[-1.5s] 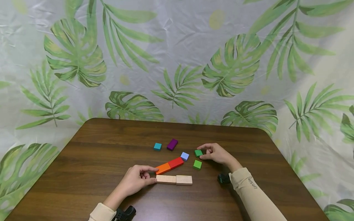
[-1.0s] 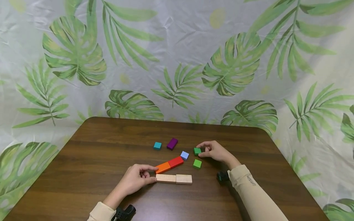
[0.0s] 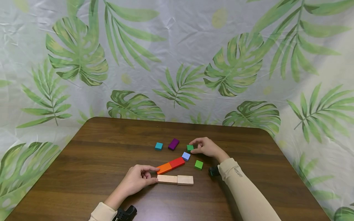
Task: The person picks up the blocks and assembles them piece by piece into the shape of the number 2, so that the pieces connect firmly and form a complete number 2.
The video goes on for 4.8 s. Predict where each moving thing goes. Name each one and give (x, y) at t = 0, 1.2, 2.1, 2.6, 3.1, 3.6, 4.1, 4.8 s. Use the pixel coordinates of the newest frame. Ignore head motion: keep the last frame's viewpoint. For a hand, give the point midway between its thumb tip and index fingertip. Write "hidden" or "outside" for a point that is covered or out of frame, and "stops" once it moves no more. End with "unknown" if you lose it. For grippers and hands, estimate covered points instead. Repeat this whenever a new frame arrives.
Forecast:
right hand: (192, 148) (192, 149) (192, 149) (191, 149) (192, 148) (194, 148) (200, 152) (202, 163)

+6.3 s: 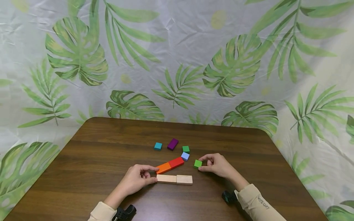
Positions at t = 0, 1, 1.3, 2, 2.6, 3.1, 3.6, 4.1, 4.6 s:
light green square block: (198, 164) (197, 145) (194, 141) (191, 140) (188, 140) (187, 140) (186, 140) (185, 141) (183, 142)
right hand: (201, 164) (199, 146) (197, 142) (194, 140) (191, 140) (190, 140) (190, 139) (188, 139) (187, 140)

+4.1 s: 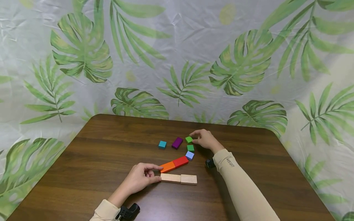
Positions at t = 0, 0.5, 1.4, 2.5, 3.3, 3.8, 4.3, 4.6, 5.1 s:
right hand: (193, 138) (191, 139) (191, 140) (191, 140) (189, 138) (182, 139) (180, 141) stops

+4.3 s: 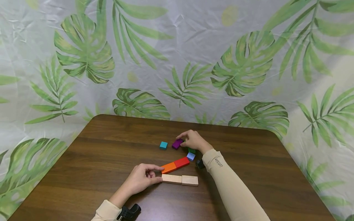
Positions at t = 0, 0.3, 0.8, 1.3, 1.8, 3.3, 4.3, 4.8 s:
right hand: (181, 142) (180, 142) (179, 141) (180, 142) (182, 140) (183, 138) (168, 142) (166, 144)

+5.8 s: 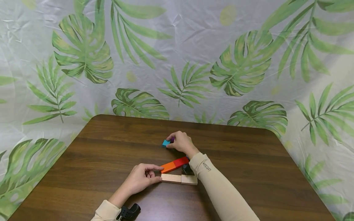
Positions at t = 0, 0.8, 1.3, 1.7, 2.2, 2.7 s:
right hand: (169, 143) (169, 143) (170, 143) (170, 143) (174, 137) (181, 135)

